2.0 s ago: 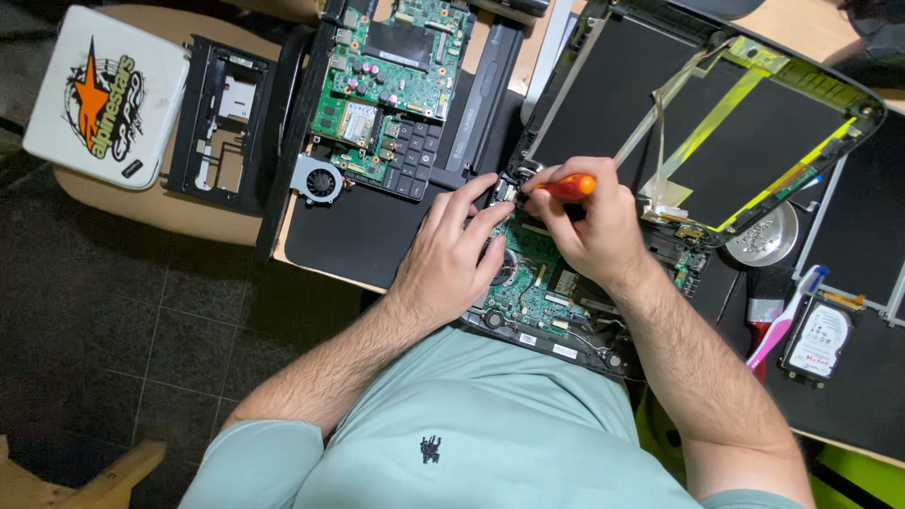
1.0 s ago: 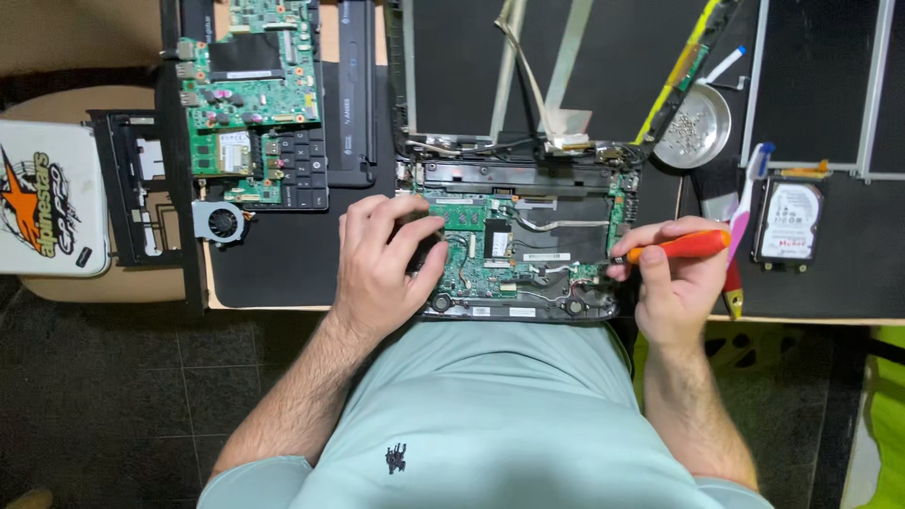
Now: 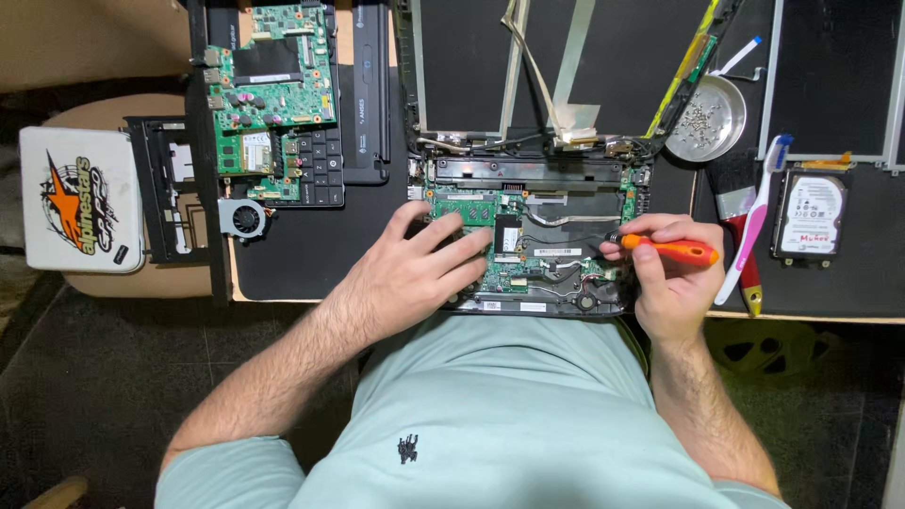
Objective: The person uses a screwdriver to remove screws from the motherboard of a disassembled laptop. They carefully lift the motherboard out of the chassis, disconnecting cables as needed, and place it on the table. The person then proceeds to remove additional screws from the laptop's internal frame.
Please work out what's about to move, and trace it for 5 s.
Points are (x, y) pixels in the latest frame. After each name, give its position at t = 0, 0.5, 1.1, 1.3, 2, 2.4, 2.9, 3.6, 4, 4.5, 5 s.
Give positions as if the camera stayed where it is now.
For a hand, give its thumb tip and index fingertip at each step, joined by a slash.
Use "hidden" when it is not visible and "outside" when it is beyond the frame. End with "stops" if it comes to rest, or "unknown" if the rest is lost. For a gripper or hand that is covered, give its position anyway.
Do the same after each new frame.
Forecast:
red and orange screwdriver: (670, 250) (631, 291) (555, 298) (546, 299) (542, 300) (542, 299) (541, 301) (603, 292) (588, 288) (583, 292) (582, 298)
left hand: (477, 259)/(478, 264) (462, 264)/(463, 269) (467, 268)/(465, 271) (468, 269)/(464, 272) (470, 270)/(464, 273) (470, 269)/(463, 271) (470, 269)/(463, 271) (506, 276)/(501, 270) (509, 271)/(503, 271) (509, 278)/(503, 271) (511, 278)/(502, 271)
right hand: (643, 240)/(662, 236) (591, 288)/(615, 285) (524, 294)/(527, 299) (519, 292)/(517, 298) (510, 288)/(505, 292) (510, 289)/(506, 291) (505, 286)/(503, 292) (569, 296)/(604, 274) (560, 287)/(589, 276) (545, 292)/(584, 283) (542, 292)/(581, 286)

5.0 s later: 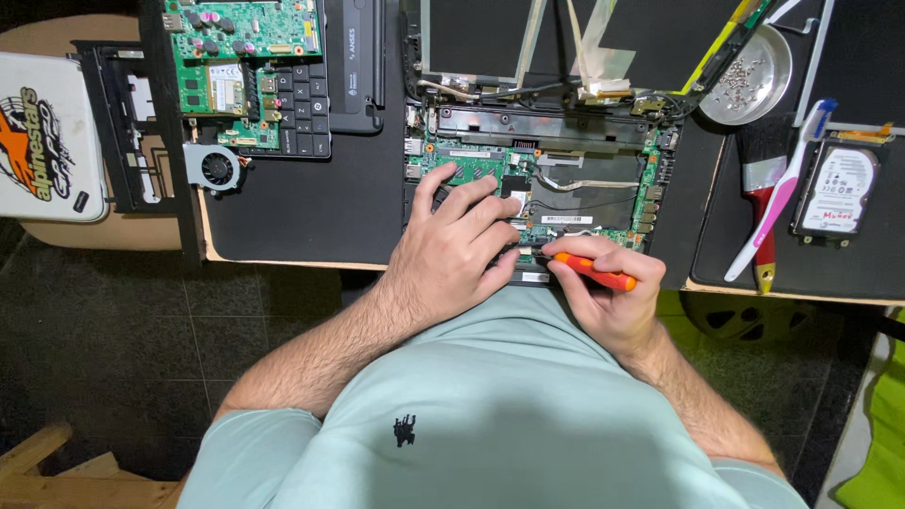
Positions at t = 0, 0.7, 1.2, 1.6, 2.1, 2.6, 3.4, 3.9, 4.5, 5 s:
red and orange screwdriver: (594, 271) (572, 268) (566, 273) (652, 285) (654, 275) (615, 266) (614, 263) (606, 277) (649, 279) (707, 288)
left hand: (516, 246)/(507, 239) (514, 251)/(508, 239) (513, 250)/(510, 236) (525, 245)/(515, 235) (551, 236)/(535, 235) (547, 244)/(537, 240) (545, 243)/(535, 240) (545, 243)/(535, 239) (547, 247)/(536, 234) (538, 232)/(525, 230)
right hand: (550, 264)/(594, 259) (530, 259)/(574, 252) (525, 262)/(559, 270) (614, 269)/(663, 274) (613, 261)/(661, 258) (575, 245)/(616, 253) (575, 238)/(618, 250) (570, 250)/(609, 265) (613, 259)/(652, 270) (682, 274)/(692, 270)

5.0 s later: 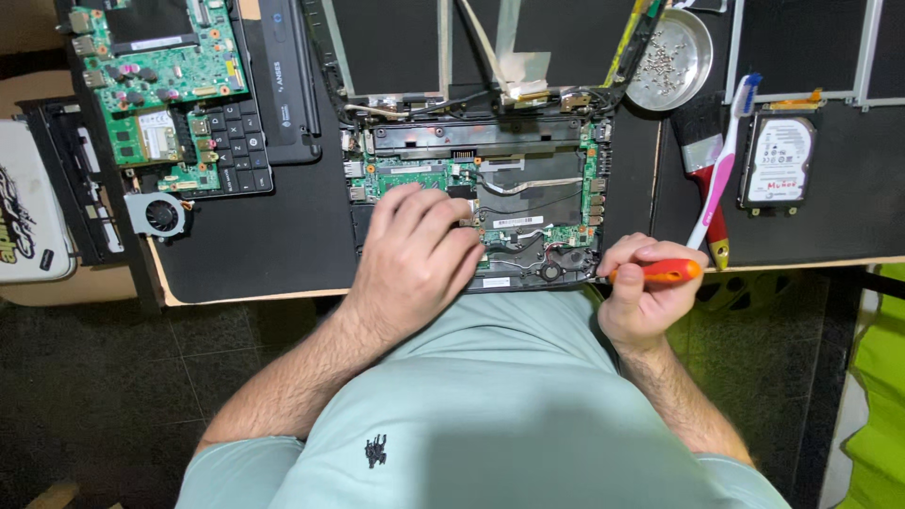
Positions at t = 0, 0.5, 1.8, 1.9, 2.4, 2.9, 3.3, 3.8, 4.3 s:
red and orange screwdriver: (658, 273) (620, 253) (617, 252) (616, 252) (618, 257) (612, 260) (642, 264) (627, 277) (614, 297)
left hand: (484, 239)/(472, 238) (546, 231)/(540, 233) (538, 228)/(526, 235) (538, 228)/(524, 234) (536, 227)/(523, 235) (533, 230)/(521, 236) (539, 236)/(524, 241) (550, 239)/(539, 244) (552, 239)/(542, 243)
right hand: (631, 262)/(642, 257) (578, 237)/(615, 237) (576, 236)/(613, 240) (574, 235)/(611, 240) (578, 242)/(617, 247) (572, 243)/(611, 248) (608, 246)/(647, 252) (585, 257)/(627, 266) (572, 271)/(612, 289)

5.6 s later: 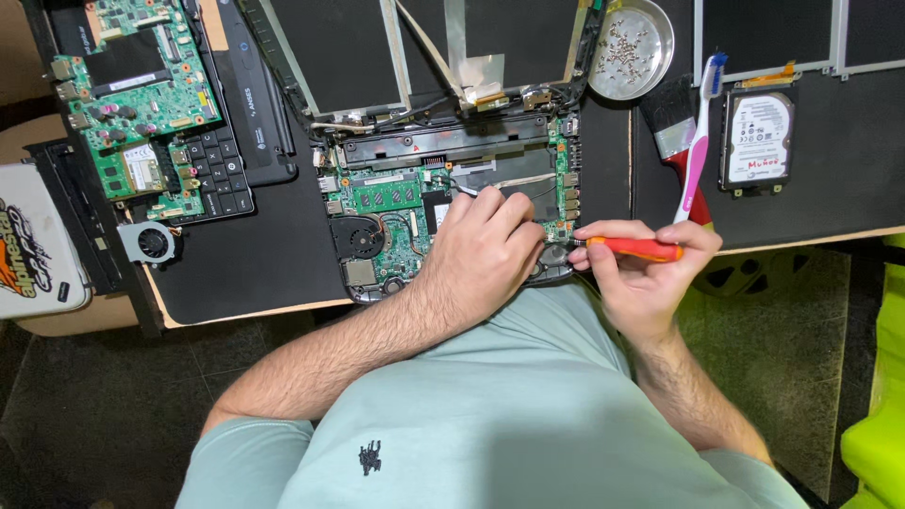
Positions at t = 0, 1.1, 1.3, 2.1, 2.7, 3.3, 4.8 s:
red and orange screwdriver: (632, 247) (626, 247) (640, 244) (620, 250) (615, 256) (617, 252) (635, 186)
left hand: (543, 234)/(530, 238) (539, 234)/(531, 235) (536, 249)/(529, 250) (542, 261)/(516, 256) (534, 259)/(522, 244) (531, 280)/(529, 259) (329, 237)/(334, 236)
right hand: (596, 240)/(657, 238) (586, 244)/(639, 240) (605, 240)/(657, 237) (582, 244)/(635, 240) (571, 254)/(623, 251) (573, 248)/(630, 245) (585, 185)/(619, 195)

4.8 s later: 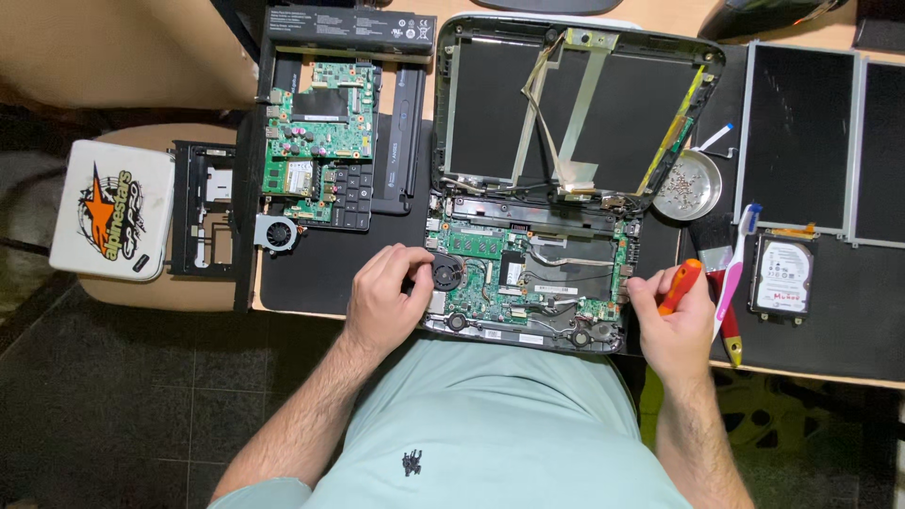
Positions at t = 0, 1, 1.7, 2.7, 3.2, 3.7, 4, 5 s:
red and orange screwdriver: (679, 287) (684, 289) (685, 289) (686, 291) (690, 293) (684, 295) (684, 294) (546, 319)
left hand: (426, 262)/(431, 262) (419, 263)/(423, 237) (421, 253)/(428, 230) (438, 207)/(438, 198) (463, 256)/(465, 248) (477, 243)/(496, 241) (453, 280)/(474, 272) (484, 303)/(480, 303)
right hand: (635, 277)/(663, 292) (633, 277)/(666, 288) (635, 276)/(671, 292) (636, 277)/(671, 292) (636, 275)/(674, 295) (638, 279)/(670, 295) (637, 277)/(669, 294) (536, 300)/(550, 312)

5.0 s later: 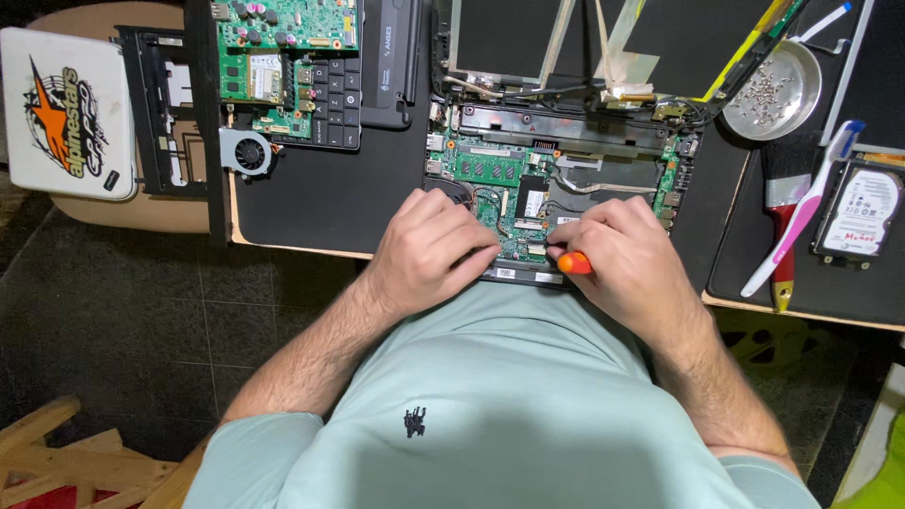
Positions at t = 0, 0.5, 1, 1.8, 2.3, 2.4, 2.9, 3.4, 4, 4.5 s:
red and orange screwdriver: (571, 262) (596, 222) (585, 202) (477, 235) (470, 241) (472, 238) (450, 278) (458, 267) (459, 245) (463, 256)
left hand: (499, 244)/(494, 243) (477, 236)/(479, 236) (444, 209)/(435, 205) (437, 236)/(437, 219) (438, 238)/(439, 227) stops
right hand: (560, 238)/(578, 254) (578, 212)/(590, 221) (561, 209)/(560, 188) (461, 243)/(452, 221) (463, 242)/(452, 228) (462, 242)/(452, 225) (444, 292)/(426, 283) (454, 281)/(443, 264) (462, 236)/(435, 252) (454, 286)/(445, 242)

